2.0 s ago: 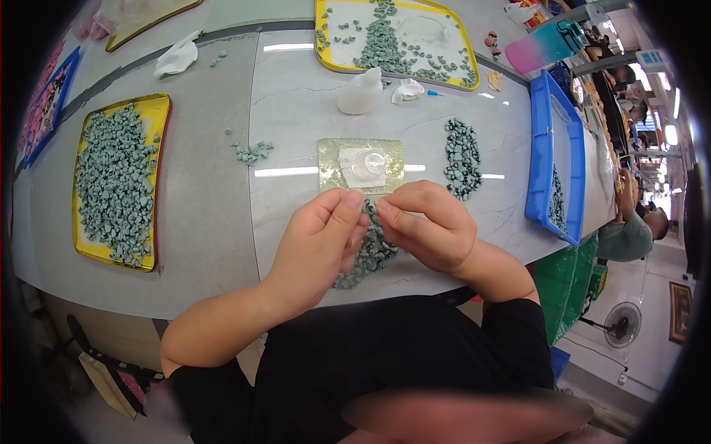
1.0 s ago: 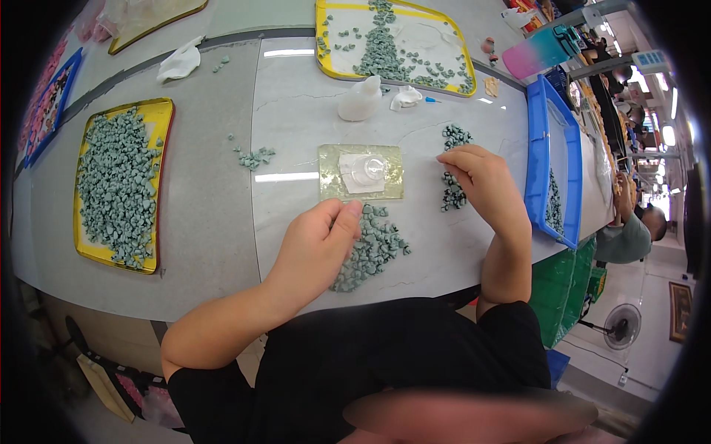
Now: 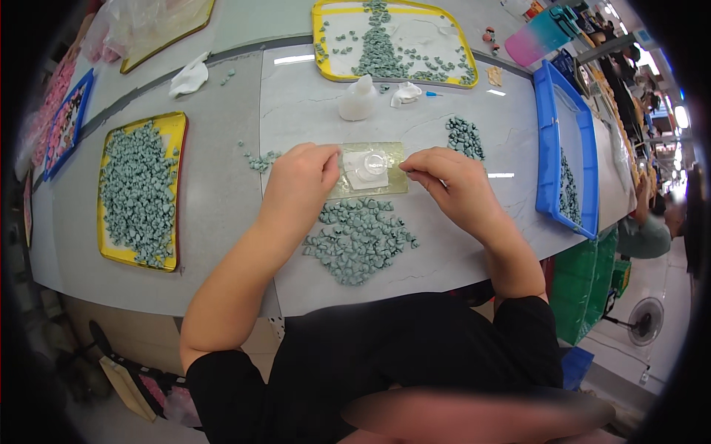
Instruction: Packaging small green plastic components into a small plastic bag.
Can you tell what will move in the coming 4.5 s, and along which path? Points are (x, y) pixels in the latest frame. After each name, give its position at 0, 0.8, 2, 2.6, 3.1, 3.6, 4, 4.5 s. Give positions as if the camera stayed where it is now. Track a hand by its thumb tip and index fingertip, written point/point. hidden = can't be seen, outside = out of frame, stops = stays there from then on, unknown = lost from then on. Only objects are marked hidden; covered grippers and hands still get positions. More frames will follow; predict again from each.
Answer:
small green plastic piece: (320, 164) (350, 190) hidden hidden hidden hidden hidden hidden
small green and black plastic piece: (404, 170) (449, 172) (399, 164) (382, 163) (364, 161) (367, 169) (359, 191) (354, 199)
left hand: (334, 162)/(337, 148) (370, 191)/(372, 191) (335, 164)/(345, 154) (344, 178)/(353, 189) (339, 189)/(344, 180) (331, 179)/(335, 191) (340, 186)/(343, 199) (338, 192)/(338, 210)
right hand: (415, 175)/(408, 164) (453, 180)/(449, 166) (415, 180)/(413, 163) (402, 183)/(392, 164) (381, 176)/(375, 161) (376, 169)/(376, 173) (368, 198)/(366, 190) (360, 208)/(359, 202)

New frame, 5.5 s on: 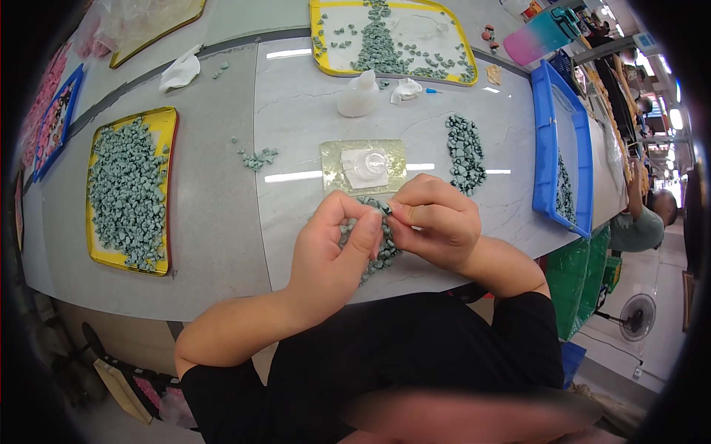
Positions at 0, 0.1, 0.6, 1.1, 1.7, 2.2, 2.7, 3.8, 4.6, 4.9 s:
small green and black plastic piece: hidden hidden hidden (455, 168) (398, 199) (395, 163) (381, 167) (378, 204) (364, 218) (365, 218)
left hand: (374, 217)/(374, 225) (374, 214)/(368, 223) (380, 215)/(371, 228) (358, 194)/(369, 188) (390, 205)/(399, 201) (354, 184)/(362, 179) (345, 188)/(349, 174) (358, 195)/(364, 219) (351, 219)/(349, 235) (357, 220)/(352, 234)
right hand: (387, 219)/(394, 211) (384, 216)/(394, 210) (457, 166)/(447, 156) (459, 173)/(455, 163) (410, 214)/(411, 200) (419, 185)/(405, 162) (400, 185)/(389, 169) (390, 218)/(385, 203) (371, 228)/(369, 216) (369, 227)/(371, 217)

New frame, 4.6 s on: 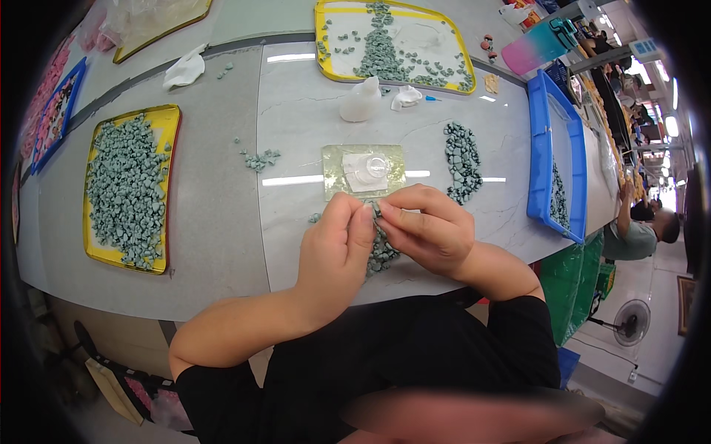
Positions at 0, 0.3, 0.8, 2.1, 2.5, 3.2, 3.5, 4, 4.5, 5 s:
small green and black plastic piece: hidden hidden hidden (407, 201) (404, 190) (392, 166) (389, 174) (380, 203) (371, 213) hidden
left hand: (365, 211)/(362, 227) (370, 213)/(364, 226) (382, 212)/(378, 230) (398, 195)/(409, 202) (384, 194)/(397, 186) (358, 181)/(368, 169) (352, 186)/(355, 187) (357, 188)/(364, 215) (359, 197)/(364, 224) (363, 200)/(359, 226)
right hand: (382, 221)/(384, 207) (381, 220)/(385, 209) (425, 195)/(423, 185) (420, 209)/(415, 193) (417, 201)/(415, 185) (414, 184)/(401, 167) (403, 186)/(399, 173) (390, 214)/(390, 203) (381, 226)/(379, 218) (402, 212)/(397, 199)

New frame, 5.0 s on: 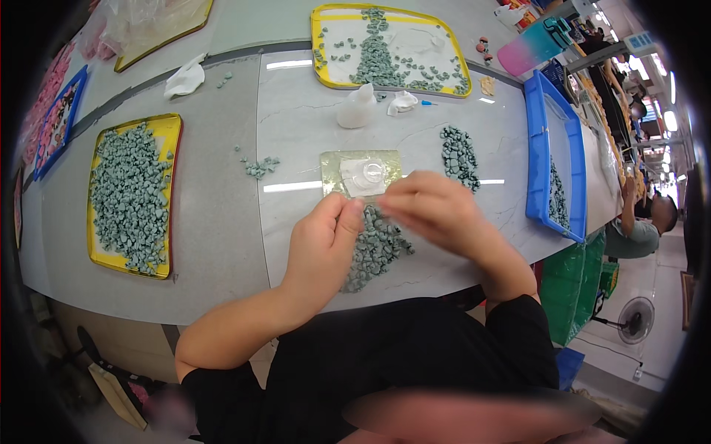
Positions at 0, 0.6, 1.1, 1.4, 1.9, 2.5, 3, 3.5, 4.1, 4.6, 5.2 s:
small green and black plastic piece: hidden hidden hidden hidden (391, 214) (392, 173) (388, 180) (389, 188) (367, 208) (351, 218) (354, 212)
left hand: (355, 202)/(352, 226) (357, 198)/(373, 202) (385, 206)/(396, 215) (388, 203)/(388, 219) (385, 201)/(385, 223) (361, 195)/(377, 189) (347, 191)/(359, 182) (350, 183)/(351, 203) (349, 190)/(344, 228) (336, 203)/(344, 239) (337, 202)/(353, 229)
right hand: (392, 213)/(387, 200) (455, 167)/(450, 157) (408, 216)/(402, 202) (403, 216)/(400, 205) (402, 216)/(398, 205) (413, 192)/(402, 174) (400, 190)/(394, 178) (398, 196)/(396, 185) (378, 222)/(372, 211) (357, 229)/(358, 228) (366, 219)/(362, 207)

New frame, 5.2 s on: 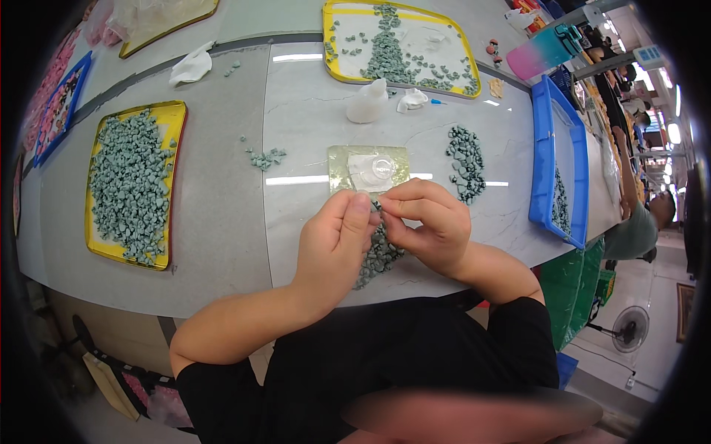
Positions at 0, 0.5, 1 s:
left hand: (361, 196)/(374, 224) (362, 195)/(369, 229) (326, 161)/(343, 191)
right hand: (387, 214)/(386, 202) (381, 219)/(382, 207) (401, 235)/(394, 227)

